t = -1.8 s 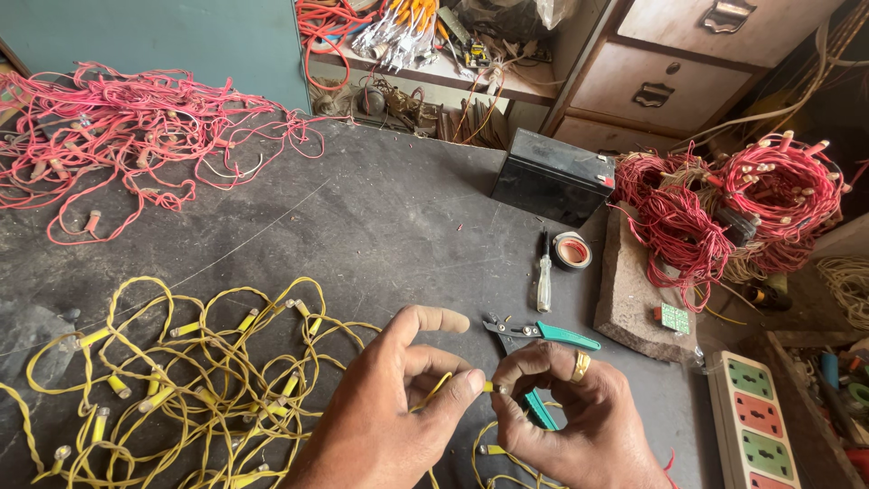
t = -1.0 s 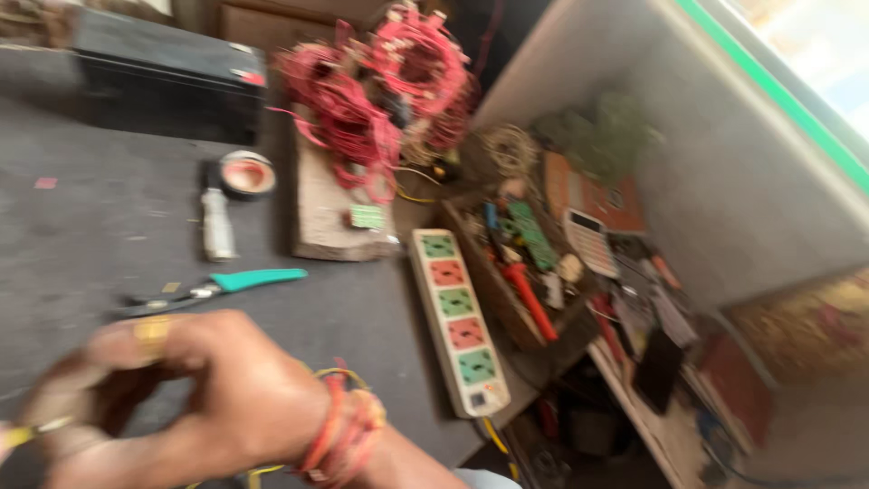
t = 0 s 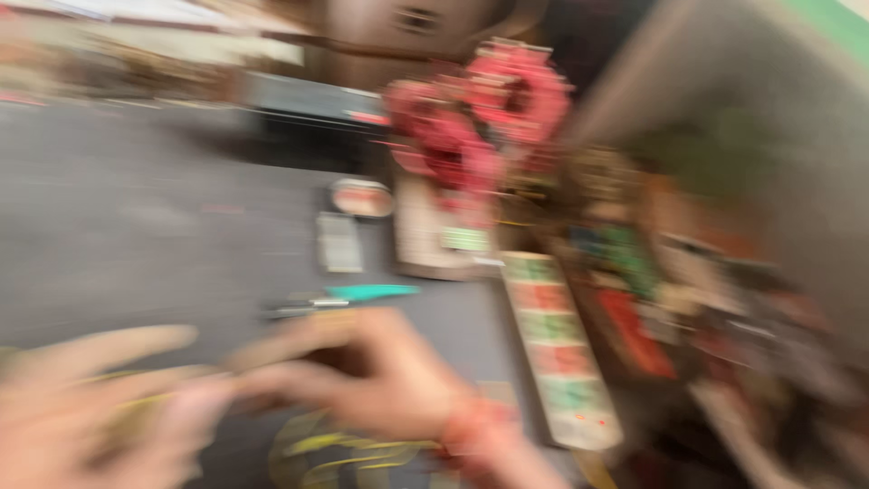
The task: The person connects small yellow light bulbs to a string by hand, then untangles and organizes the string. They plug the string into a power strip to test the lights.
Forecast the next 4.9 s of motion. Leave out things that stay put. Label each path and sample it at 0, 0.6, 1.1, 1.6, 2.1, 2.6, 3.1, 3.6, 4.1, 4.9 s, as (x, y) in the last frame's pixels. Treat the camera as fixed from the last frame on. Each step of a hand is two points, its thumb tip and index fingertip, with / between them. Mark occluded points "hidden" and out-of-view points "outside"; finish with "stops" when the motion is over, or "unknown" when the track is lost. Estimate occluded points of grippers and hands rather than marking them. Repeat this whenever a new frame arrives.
yellow string lights: (217, 407) outside outside outside outside outside outside outside outside outside
right hand: (260, 384)/(239, 380) (88, 448)/(77, 438) (124, 410)/(112, 400) (115, 425)/(105, 409) (112, 422)/(106, 411) (113, 419)/(104, 406) (114, 418)/(101, 406) (96, 413)/(89, 412) (109, 414)/(99, 407) (49, 454)/(75, 347)

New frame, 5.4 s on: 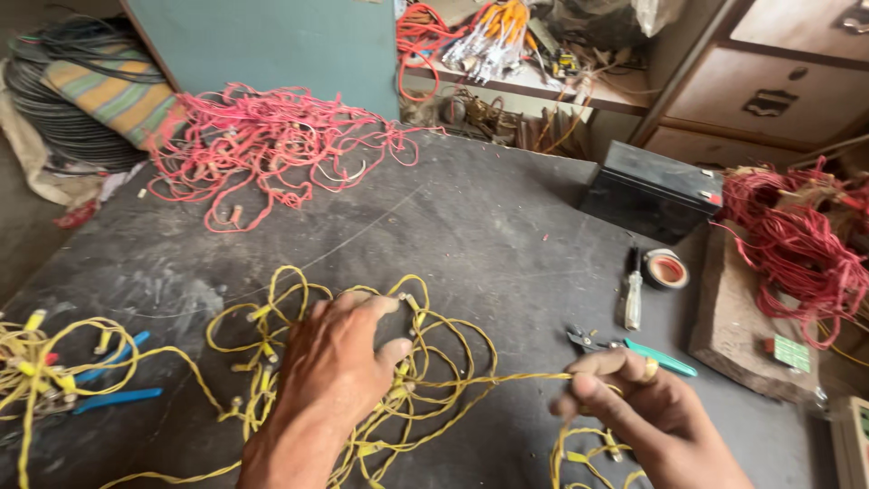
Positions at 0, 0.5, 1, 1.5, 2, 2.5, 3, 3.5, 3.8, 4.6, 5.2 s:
yellow string lights: (394, 380) (396, 376) (358, 356) (437, 359) (399, 274) (372, 284) (385, 276) (355, 274) (363, 305) (409, 316) (365, 332)
left hand: (403, 337)/(390, 293) (393, 336)/(392, 327) (536, 336)/(536, 324) (421, 357)/(413, 307) (420, 300)/(414, 259) (489, 299)/(480, 284) (473, 326)/(478, 297) (396, 312)/(399, 288) (202, 251)/(201, 216) (411, 321)/(405, 312) (315, 247)/(280, 241)
right hand: (590, 388)/(578, 382) (630, 365)/(611, 363) (616, 367)/(630, 319) (685, 345)/(665, 328) (718, 363)/(681, 350) (662, 399)/(636, 401) (518, 340)/(528, 308) (563, 318)/(548, 318) (731, 360)/(718, 373) (519, 373)/(517, 354) (576, 338)/(562, 342)

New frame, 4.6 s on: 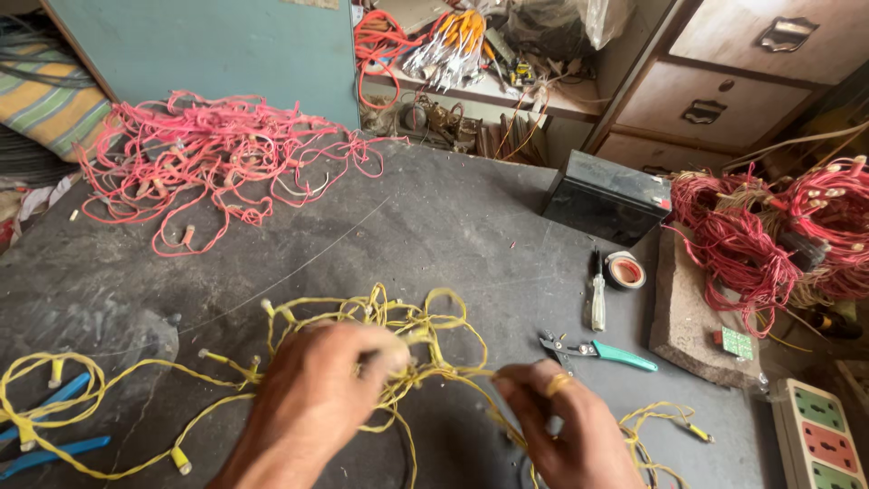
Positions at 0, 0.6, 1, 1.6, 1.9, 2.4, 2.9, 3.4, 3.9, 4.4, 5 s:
yellow string lights: (394, 346) (350, 370) (380, 340) (360, 350) (400, 355) (351, 369) (337, 381) (305, 314) (304, 340) (293, 333) (316, 338)
left hand: (397, 353)/(390, 342) (294, 286)/(253, 280) (411, 392)/(391, 380) (472, 404)/(454, 388) (404, 409)/(387, 389) (225, 341)/(221, 317) (272, 344)/(276, 329) (89, 319)/(81, 297) (156, 324)/(147, 282) (270, 358)/(231, 306) (311, 386)/(293, 389)
right hand: (508, 397)/(504, 377) (562, 357)/(547, 361) (686, 336)/(663, 348) (501, 401)/(504, 375) (570, 362)/(562, 342) (696, 323)/(689, 300) (412, 339)/(393, 313) (751, 292)/(732, 309) (586, 396)/(578, 335) (602, 370)/(597, 349) (677, 343)/(692, 307)

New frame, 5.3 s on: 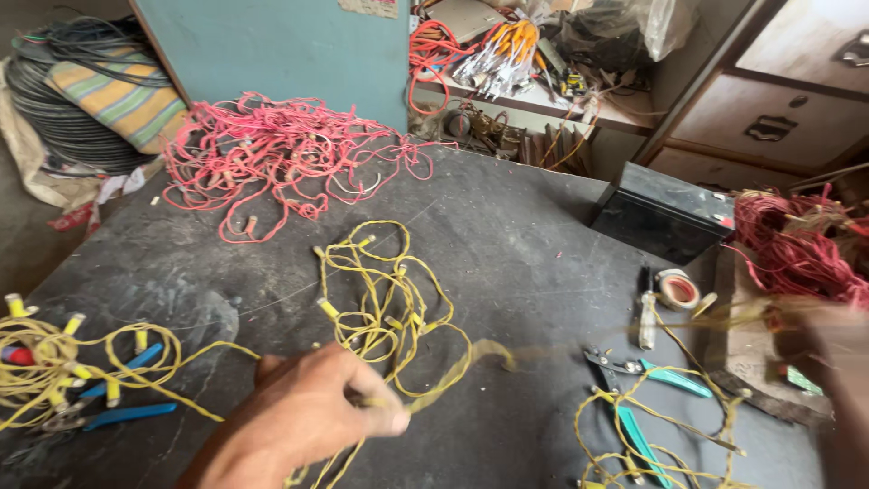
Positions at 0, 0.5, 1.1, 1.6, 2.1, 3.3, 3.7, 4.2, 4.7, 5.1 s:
yellow string lights: (387, 333) (415, 324) (559, 362) (560, 333) (558, 351) (441, 309) (429, 361) (109, 383) outside (331, 330)
left hand: (404, 429)/(388, 415) (494, 381)/(484, 325) (521, 379)/(516, 368) (470, 341)/(463, 335) (578, 358)/(569, 349) (326, 273)/(311, 280) (244, 336)/(174, 304) outside outside (54, 303)/(58, 291)
right hand: (739, 369)/(765, 305) (644, 370)/(624, 363) (851, 320)/(803, 333) (800, 326)/(772, 345) (675, 382)/(688, 335) (697, 326)/(715, 314) (632, 345)/(667, 327) (148, 451)/(166, 369) outside (377, 338)/(405, 274)

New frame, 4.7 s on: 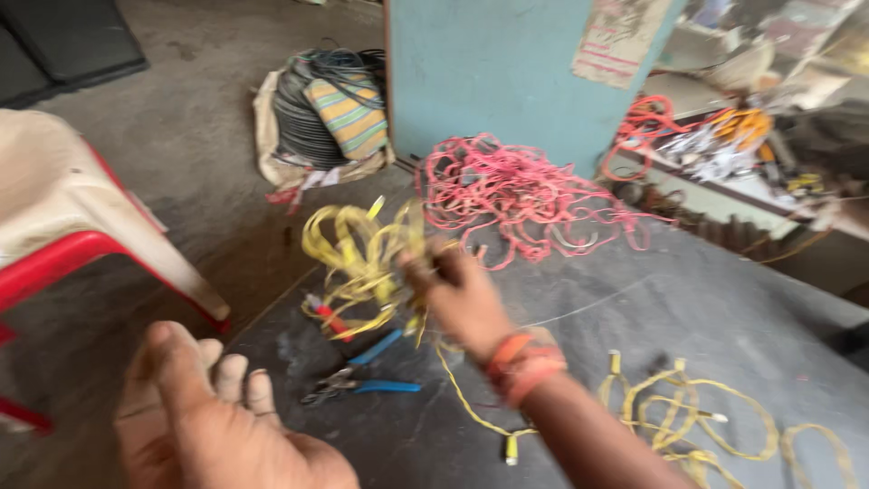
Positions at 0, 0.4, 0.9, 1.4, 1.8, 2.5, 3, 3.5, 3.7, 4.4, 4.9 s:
yellow string lights: (373, 272) (698, 409) outside (800, 425) (759, 440) (761, 447) (749, 445) (813, 461) (815, 464) outside (818, 466)
teal-handled wire stripper: (855, 482) (855, 482) (855, 482) (855, 482) outside outside outside outside outside outside outside
left hand: (170, 338)/(173, 340) (590, 329)/(548, 311) (836, 480)/(792, 383) (695, 337)/(663, 324) (649, 340)/(628, 329) (646, 338)/(630, 333) (634, 343)/(622, 346) (646, 338)/(627, 346) (662, 344)/(641, 346) (686, 349)/(661, 346) (696, 352)/(663, 346)
right hand: (408, 262)/(406, 270) (807, 447)/(812, 382) outside outside outside outside outside outside outside outside outside

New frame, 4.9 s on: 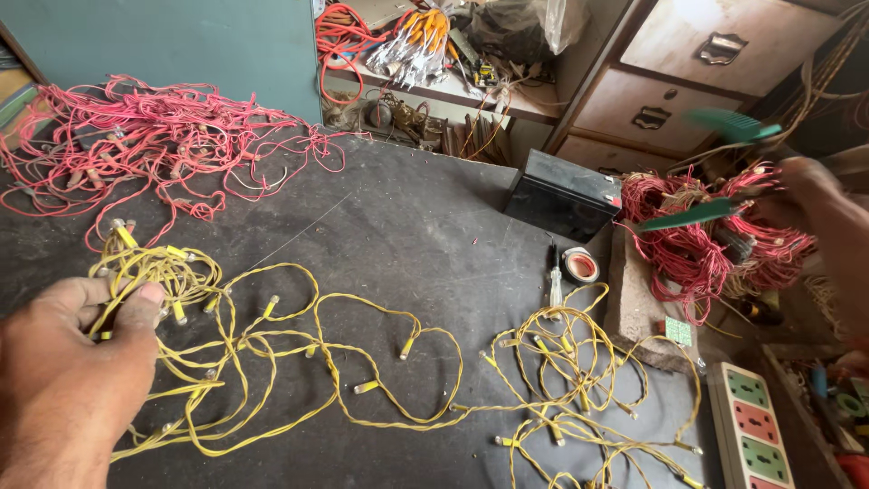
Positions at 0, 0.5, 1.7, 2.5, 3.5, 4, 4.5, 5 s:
yellow string lights: (312, 350) (273, 357) (409, 345) (459, 345) (416, 375) (409, 377) (347, 368) (363, 378)
teal-handled wire stripper: (733, 177) (524, 254) stops
left hand: (156, 290)/(132, 295) (133, 299)/(111, 313) (411, 365)/(398, 325) (448, 330)/(454, 320) (384, 380)/(394, 326) (413, 360)/(389, 364) (230, 267)/(224, 295) (326, 311)/(304, 344)
right hand: (766, 191)/(756, 187) (548, 291)/(550, 294) (483, 421)/(480, 409) (485, 398)/(484, 385) (465, 432)/(462, 420) (406, 473)/(387, 449) (431, 456)/(418, 436) (427, 445)/(396, 441)

